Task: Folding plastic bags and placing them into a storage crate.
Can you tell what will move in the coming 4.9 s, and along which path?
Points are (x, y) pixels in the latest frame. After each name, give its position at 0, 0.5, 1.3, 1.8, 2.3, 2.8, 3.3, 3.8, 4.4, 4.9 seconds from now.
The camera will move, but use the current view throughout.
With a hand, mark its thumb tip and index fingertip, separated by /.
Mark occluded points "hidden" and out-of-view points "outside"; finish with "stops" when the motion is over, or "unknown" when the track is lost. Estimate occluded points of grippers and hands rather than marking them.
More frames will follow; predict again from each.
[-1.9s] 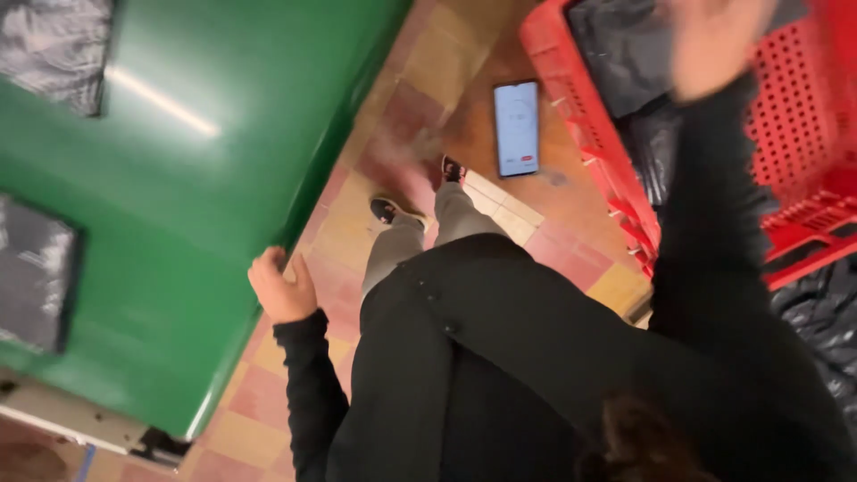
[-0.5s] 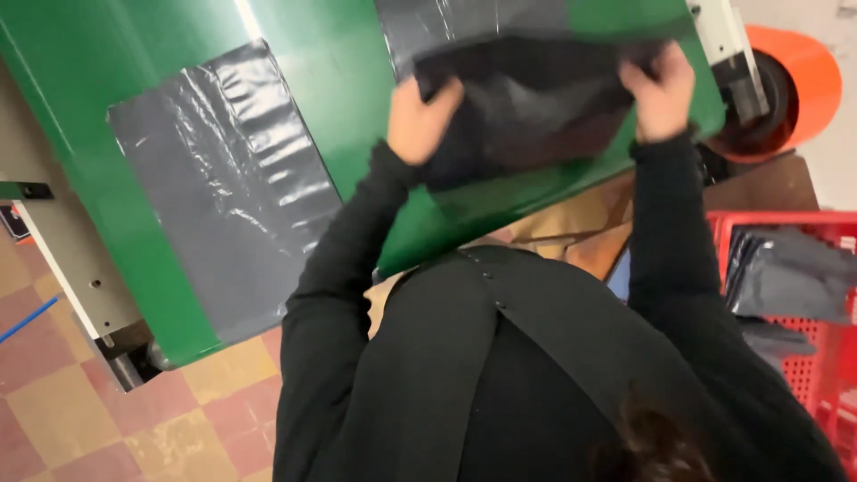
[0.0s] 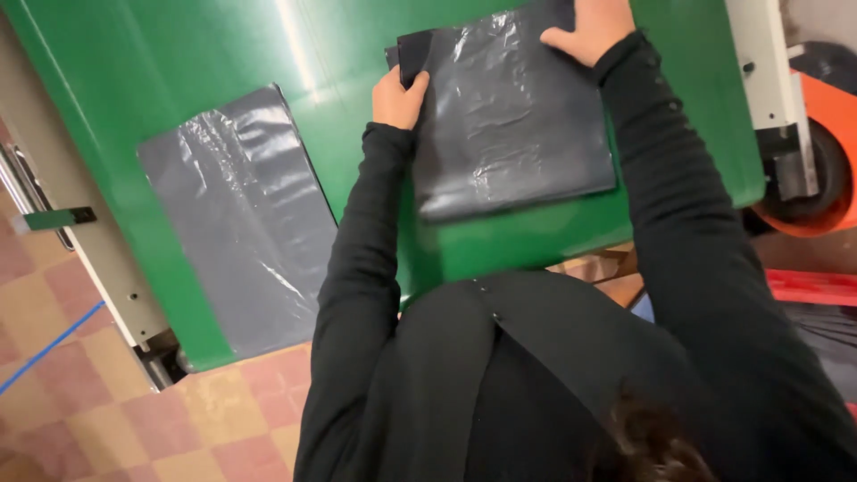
dark grey plastic bag: (509, 118) (504, 137) (490, 168) (548, 163) (556, 169) (523, 175) stops
dark grey plastic bag: (244, 217) (244, 217) (244, 217) (244, 217) (244, 217) (271, 268) (207, 346) (242, 202) (232, 218) (218, 276)
left hand: (424, 73)/(416, 70) (392, 116)/(448, 112) (451, 220)/(451, 213) (497, 141)/(502, 171) (508, 161)/(477, 143) (289, 331)/(267, 330) (231, 400)/(227, 390) (160, 221)/(176, 218) (185, 214)/(224, 199) (165, 286)/(165, 262)

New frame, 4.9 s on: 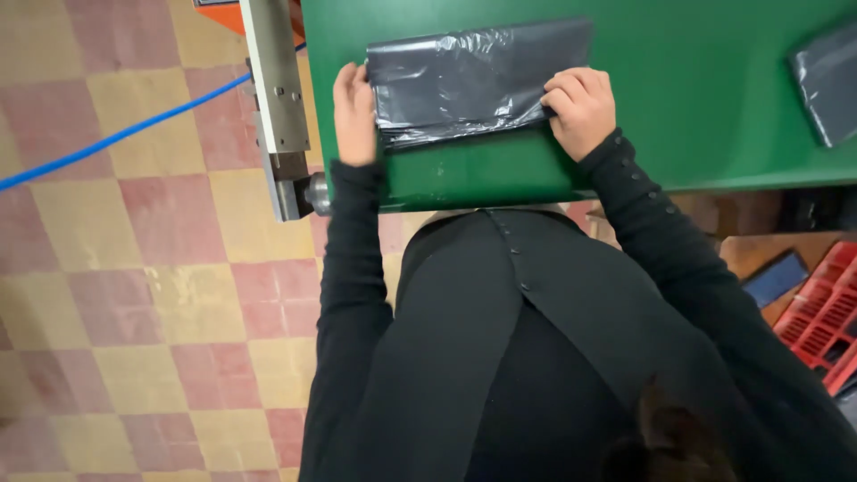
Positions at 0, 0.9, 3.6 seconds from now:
dark grey plastic bag: (475, 83) (561, 85) hidden
left hand: (369, 87)/(359, 62) (522, 61)/(497, 59) (748, 211)/(776, 191)
right hand: (553, 109)/(547, 102) (575, 110)/(566, 95) outside

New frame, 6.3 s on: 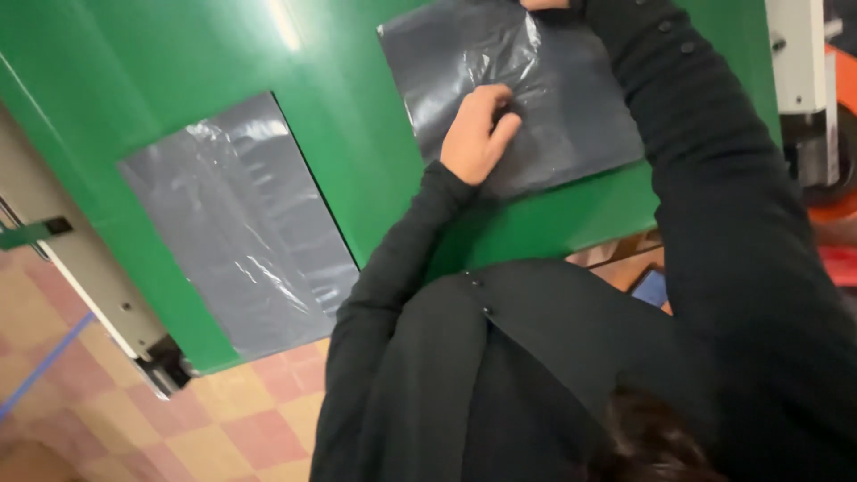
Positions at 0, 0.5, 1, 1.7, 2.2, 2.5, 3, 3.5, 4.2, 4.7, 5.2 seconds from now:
dark grey plastic bag: (522, 94) (523, 177) (555, 172) (545, 186) (562, 181) (524, 210) (524, 210) (524, 210) (524, 210) (524, 210) hidden
dark grey plastic bag: (241, 225) (241, 225) (241, 225) (241, 225) (241, 225) (241, 225) (302, 264) (267, 241) (265, 213) (273, 257) (265, 282)
left hand: (516, 120)/(504, 95) (390, 166)/(426, 150) (517, 181)/(504, 134) (516, 173)/(503, 200) (532, 160)/(509, 151) (403, 323)/(405, 319) (288, 344)/(291, 338) (164, 312)/(195, 299) (220, 255)/(209, 247) (172, 267)/(223, 241) (261, 318)/(251, 316)

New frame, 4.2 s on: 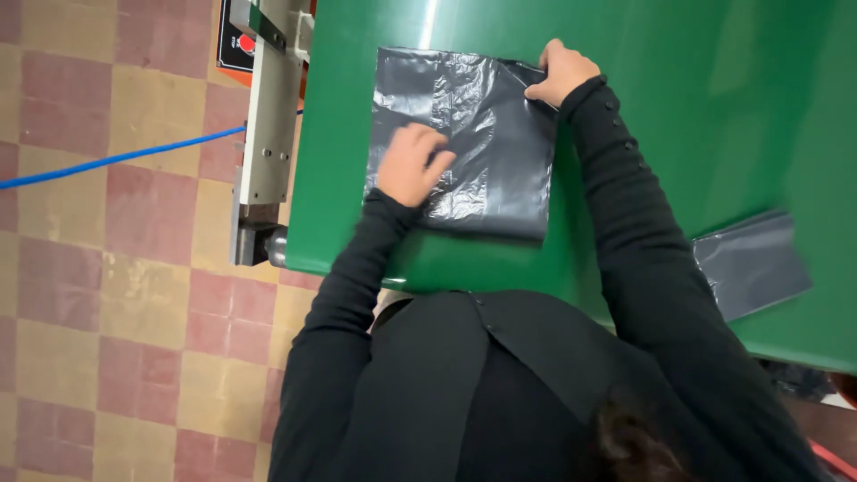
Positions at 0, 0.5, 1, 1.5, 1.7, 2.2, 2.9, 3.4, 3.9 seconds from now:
dark grey plastic bag: (753, 265) (753, 265) hidden hidden hidden hidden (733, 227) hidden hidden
dark grey plastic bag: (465, 145) (453, 188) (443, 207) (502, 213) (505, 205) (625, 260) (709, 252) (796, 466) outside
left hand: (445, 149)/(439, 136) (342, 133)/(397, 144) (394, 231)/(391, 223) (467, 163)/(460, 189) (485, 185)/(462, 173) (603, 231)/(601, 222) (712, 233)/(716, 205) (813, 480)/outside outside
right hand: (529, 88)/(548, 54) (518, 224)/(508, 219) (460, 253)/(451, 227) (509, 238)/(505, 231) (520, 227)/(512, 224) (644, 272)/(660, 273) (732, 275)/(767, 280) outside unknown

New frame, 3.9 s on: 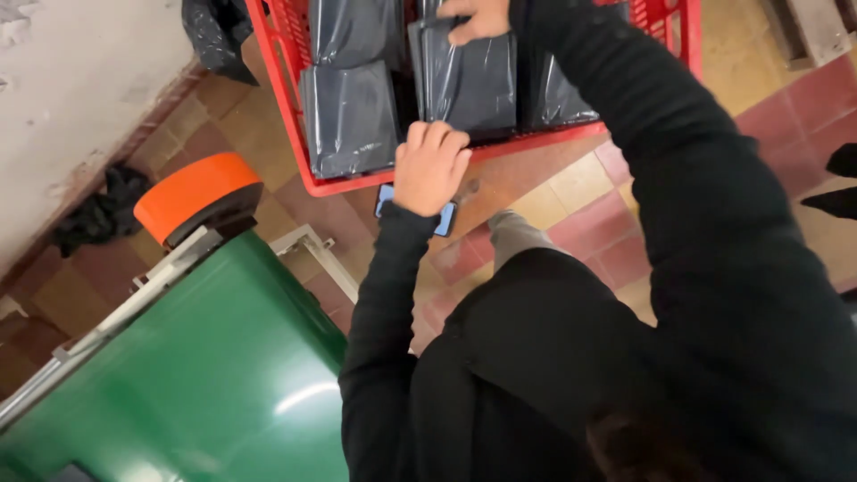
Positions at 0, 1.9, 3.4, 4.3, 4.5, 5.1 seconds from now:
dark grey plastic bag: hidden (300, 448) (299, 418) (306, 395) (322, 422) (312, 375)
left hand: (466, 153)/(463, 145) outside (310, 481)/(304, 429) (342, 390)/(310, 416) (378, 423)/(337, 449) (307, 420)/(324, 402)

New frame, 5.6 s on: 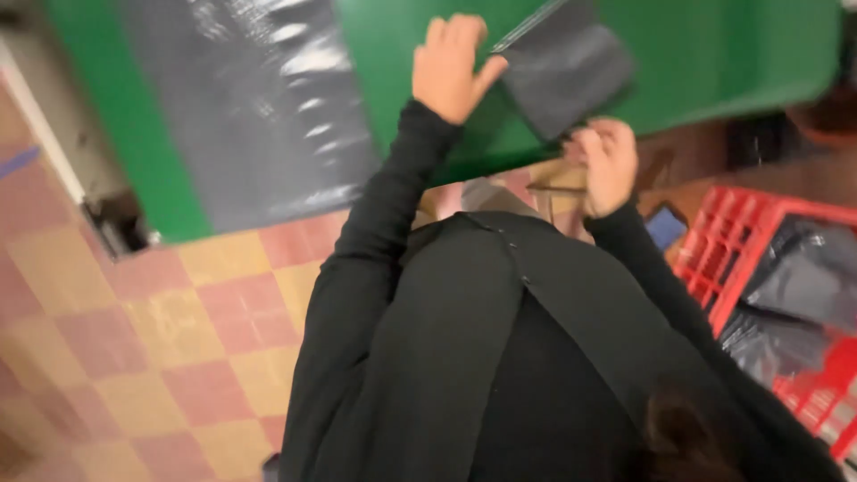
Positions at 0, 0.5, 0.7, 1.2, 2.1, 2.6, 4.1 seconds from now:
dark grey plastic bag: (565, 67) (547, 58) (547, 58) (547, 58) (547, 58) (547, 58) hidden
dark grey plastic bag: (248, 107) (278, 156) (249, 180) (235, 41) (218, 60) (180, 119) (550, 99)
left hand: (500, 60)/(477, 41) (251, 216)/(240, 211) (260, 238)/(259, 235) (104, 44)/(140, 47) (142, 24)/(209, 16) (193, 161)/(147, 130) (548, 37)/(535, 25)
right hand: (580, 133)/(580, 126) (396, 183)/(398, 179) (402, 215)/(403, 186) outside outside (319, 122)/(293, 106) unknown

